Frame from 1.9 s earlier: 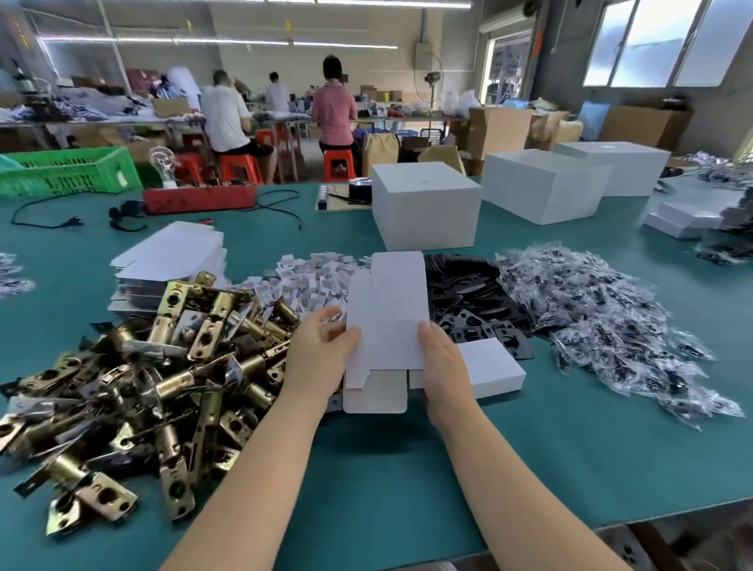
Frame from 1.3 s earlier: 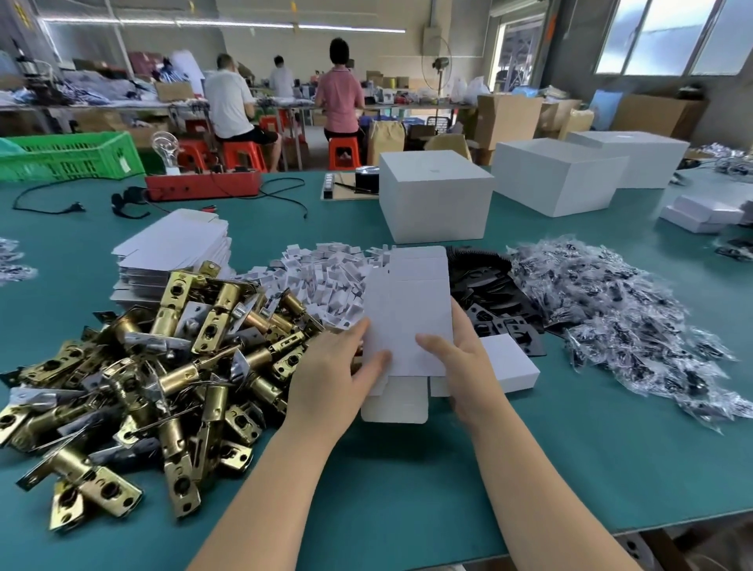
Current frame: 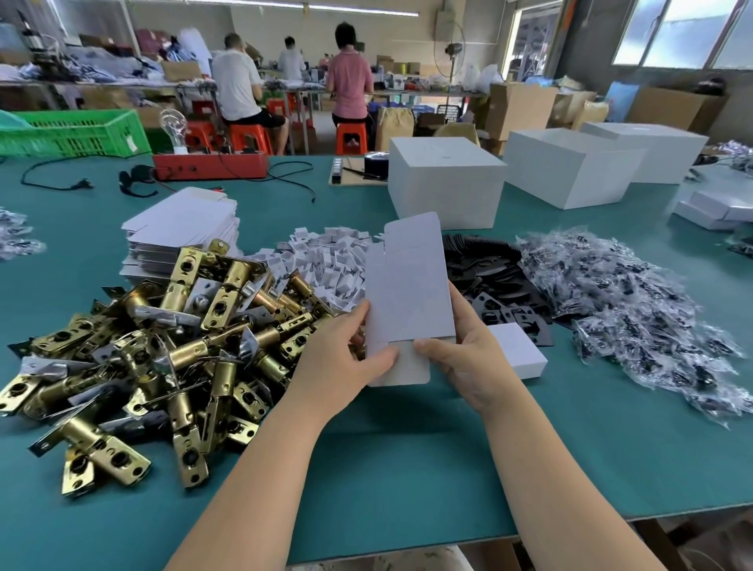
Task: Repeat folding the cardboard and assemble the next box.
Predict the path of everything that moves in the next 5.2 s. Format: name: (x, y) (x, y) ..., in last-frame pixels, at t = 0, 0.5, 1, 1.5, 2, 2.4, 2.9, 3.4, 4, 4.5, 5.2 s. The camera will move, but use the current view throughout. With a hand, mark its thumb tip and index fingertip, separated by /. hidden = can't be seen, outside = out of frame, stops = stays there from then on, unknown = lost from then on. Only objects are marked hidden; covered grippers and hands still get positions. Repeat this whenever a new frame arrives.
small white cardboard box: (409, 298) (407, 294) (410, 285) (394, 290) (416, 321) (426, 337) (417, 356) (410, 364) (435, 338) (418, 331) (414, 359)
left hand: (390, 342)/(367, 289) (387, 339)/(367, 287) (394, 337)/(369, 290) (402, 320)/(390, 310) (419, 342)/(409, 333) (420, 347)/(426, 356) (396, 327)/(414, 340) (373, 305)/(382, 344) (401, 324)/(440, 353) (397, 318)/(402, 326) (395, 323)/(385, 279)
right hand: (412, 346)/(423, 280) (404, 346)/(415, 286) (412, 335)/(421, 296) (437, 357)/(428, 282) (440, 298)/(418, 296) (445, 299)/(437, 318) (433, 311)/(443, 328) (443, 308)/(443, 336) (477, 298)/(467, 326) (441, 302)/(452, 290) (430, 324)/(428, 280)

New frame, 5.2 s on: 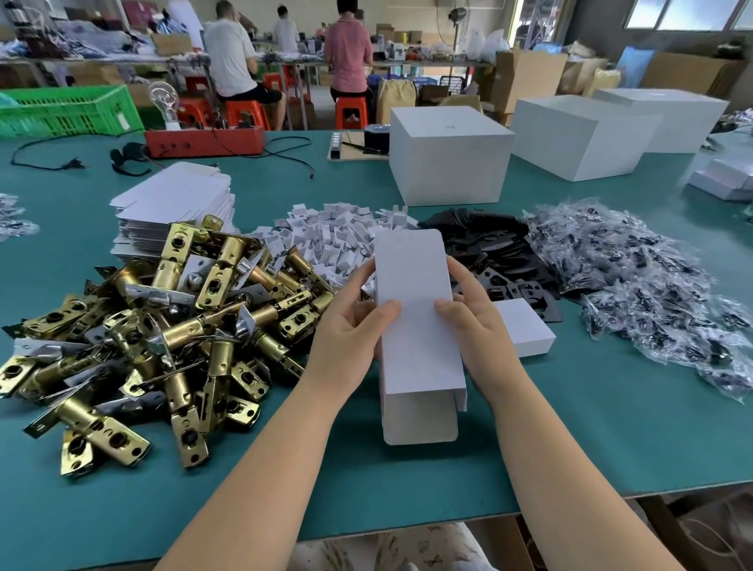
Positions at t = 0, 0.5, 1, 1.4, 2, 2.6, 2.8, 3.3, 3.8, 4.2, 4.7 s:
small white cardboard box: (418, 336) (414, 349) (443, 331) (405, 335) (410, 369) (431, 398) (437, 399) (427, 383) (415, 390) (406, 388) (415, 389)
left hand: (397, 299)/(386, 253) (386, 290)/(400, 282) (411, 321)/(418, 285) unknown
right hand: (434, 300)/(432, 254) (424, 298)/(414, 286) (464, 288)/(452, 256) (440, 284)/(436, 259) (424, 299)/(427, 307) (421, 300)/(413, 286) (425, 302)/(422, 294) (417, 299)/(430, 311) (424, 306)/(432, 297) (424, 284)/(400, 298) (417, 308)/(411, 296)

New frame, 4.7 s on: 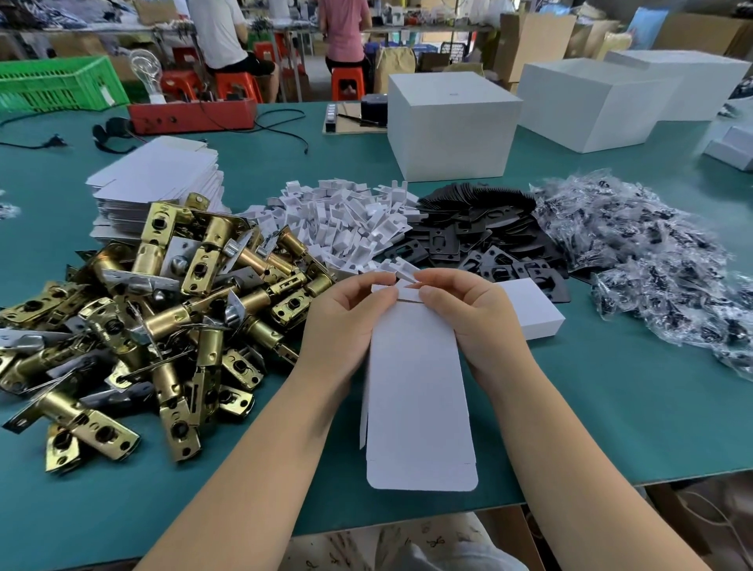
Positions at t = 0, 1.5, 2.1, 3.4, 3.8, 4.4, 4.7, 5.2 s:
small white cardboard box: (416, 377) (418, 391) (462, 282) (393, 218) (391, 230) (398, 235) (393, 234) (405, 252)
left hand: (393, 289)/(401, 280) (400, 292)/(407, 298) (406, 296)/(416, 272) (387, 270)/(387, 225) (389, 277)/(400, 255) (424, 303)/(417, 269) (414, 291)/(409, 284) (446, 315)/(435, 298)
right hand: (418, 291)/(412, 279) (410, 297)/(417, 280) (550, 261)/(555, 268) (435, 266)/(422, 271) (437, 267)/(430, 266) (449, 261)/(458, 253) (446, 262)/(456, 248) (478, 260)/(473, 237)

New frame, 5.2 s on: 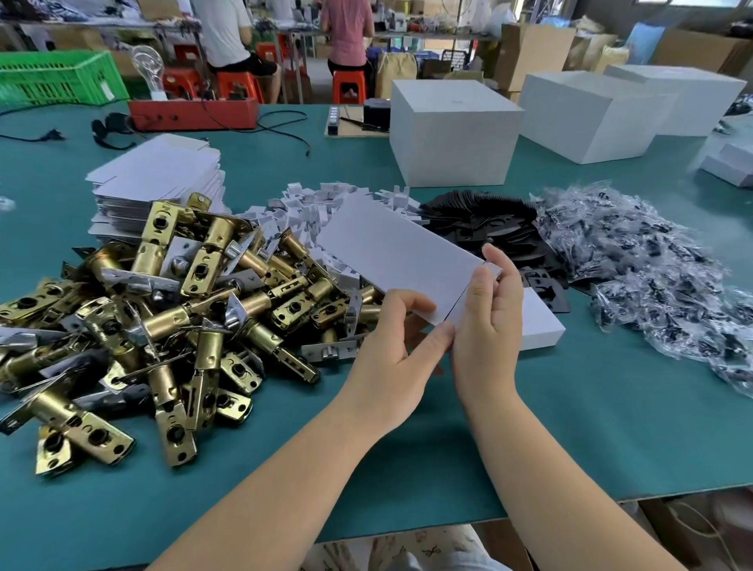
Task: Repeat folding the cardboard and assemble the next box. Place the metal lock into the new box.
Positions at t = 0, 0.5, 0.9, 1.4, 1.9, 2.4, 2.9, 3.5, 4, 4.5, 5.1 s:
small white cardboard box: (409, 259) (392, 263) (398, 276) (406, 276) (405, 273) (404, 276) (424, 286) (415, 287) (447, 313) (437, 324) (439, 326)
brass door latch: (375, 313) (375, 313) (375, 313) (375, 313) (375, 313) (375, 313) (375, 313) (375, 313) (375, 313) (384, 312) (340, 218)
left hand: (449, 324)/(439, 306) (350, 263)/(356, 259) (380, 271)/(378, 259) (384, 275)/(384, 256) (380, 269)/(382, 251) (396, 273)/(386, 255) (406, 305)/(365, 219) (421, 311)/(409, 280) (363, 298)/(360, 286) (370, 307)/(364, 283) (318, 253)/(331, 246)
right hand: (483, 270)/(478, 246) (473, 262)/(463, 245) (480, 259)/(465, 241) (488, 256)/(476, 232) (486, 256)/(474, 228) (449, 265)/(469, 225) (462, 280)/(452, 286) (470, 259)/(425, 260) (477, 280)/(457, 266) (464, 289)/(446, 294) (470, 280)/(476, 254)

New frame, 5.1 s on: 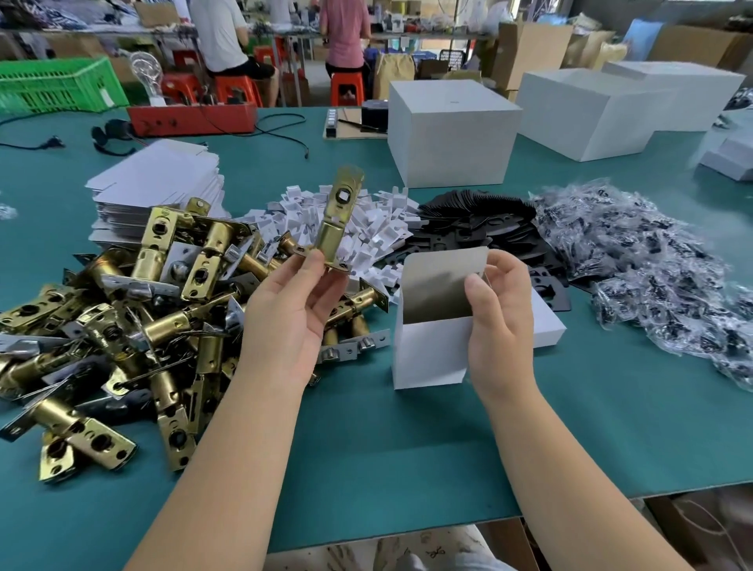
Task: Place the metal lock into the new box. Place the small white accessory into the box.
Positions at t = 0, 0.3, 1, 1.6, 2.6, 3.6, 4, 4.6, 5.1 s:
small white cardboard box: (438, 327) (434, 323) (433, 320) (433, 320) (429, 314) (435, 321) stops
brass door latch: (335, 221) (380, 214) (484, 236) (493, 241) (454, 263) hidden hidden hidden hidden
left hand: (317, 256)/(329, 248) (358, 260)/(365, 251) (440, 268)/(428, 232) (410, 293)/(403, 219) (433, 336)/(426, 289) (431, 357)/(437, 296) (434, 351)/(431, 297) (432, 350)/(429, 295) (430, 353)/(428, 302)
right hand: (469, 280)/(474, 254) (460, 280)/(491, 237) (513, 251)/(514, 222) (536, 208)/(531, 193) (424, 270)/(437, 248) (534, 262)/(532, 258) (580, 297)/(563, 273) (597, 266)/(581, 258) (599, 248)/(605, 237)

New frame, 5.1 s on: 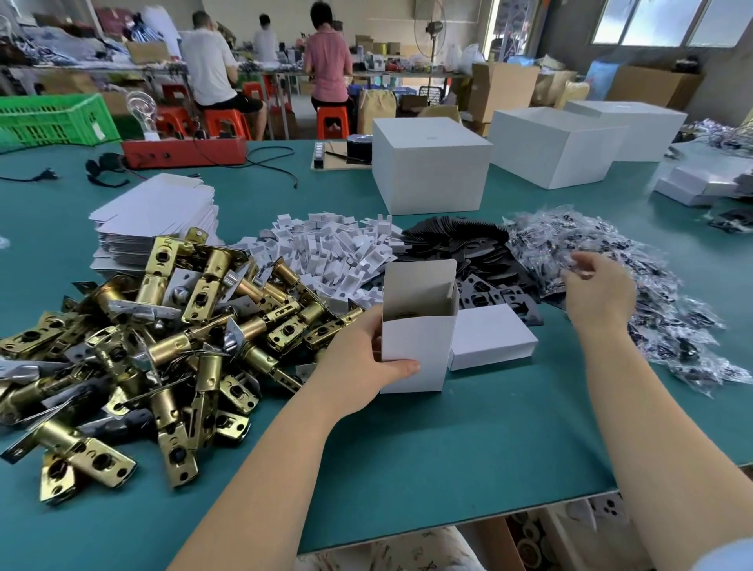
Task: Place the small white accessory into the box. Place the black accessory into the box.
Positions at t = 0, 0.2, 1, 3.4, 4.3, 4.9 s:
left hand: (416, 366)/(412, 318) (417, 363)/(412, 316) (416, 364)/(412, 317) (422, 373)/(426, 316) (431, 371)/(421, 312) (431, 371)/(425, 315)
right hand: (565, 267)/(569, 257) (567, 269)/(562, 266) (587, 289)/(562, 278) (400, 285)/(394, 279) (446, 284)/(441, 283) (430, 290)/(420, 294)

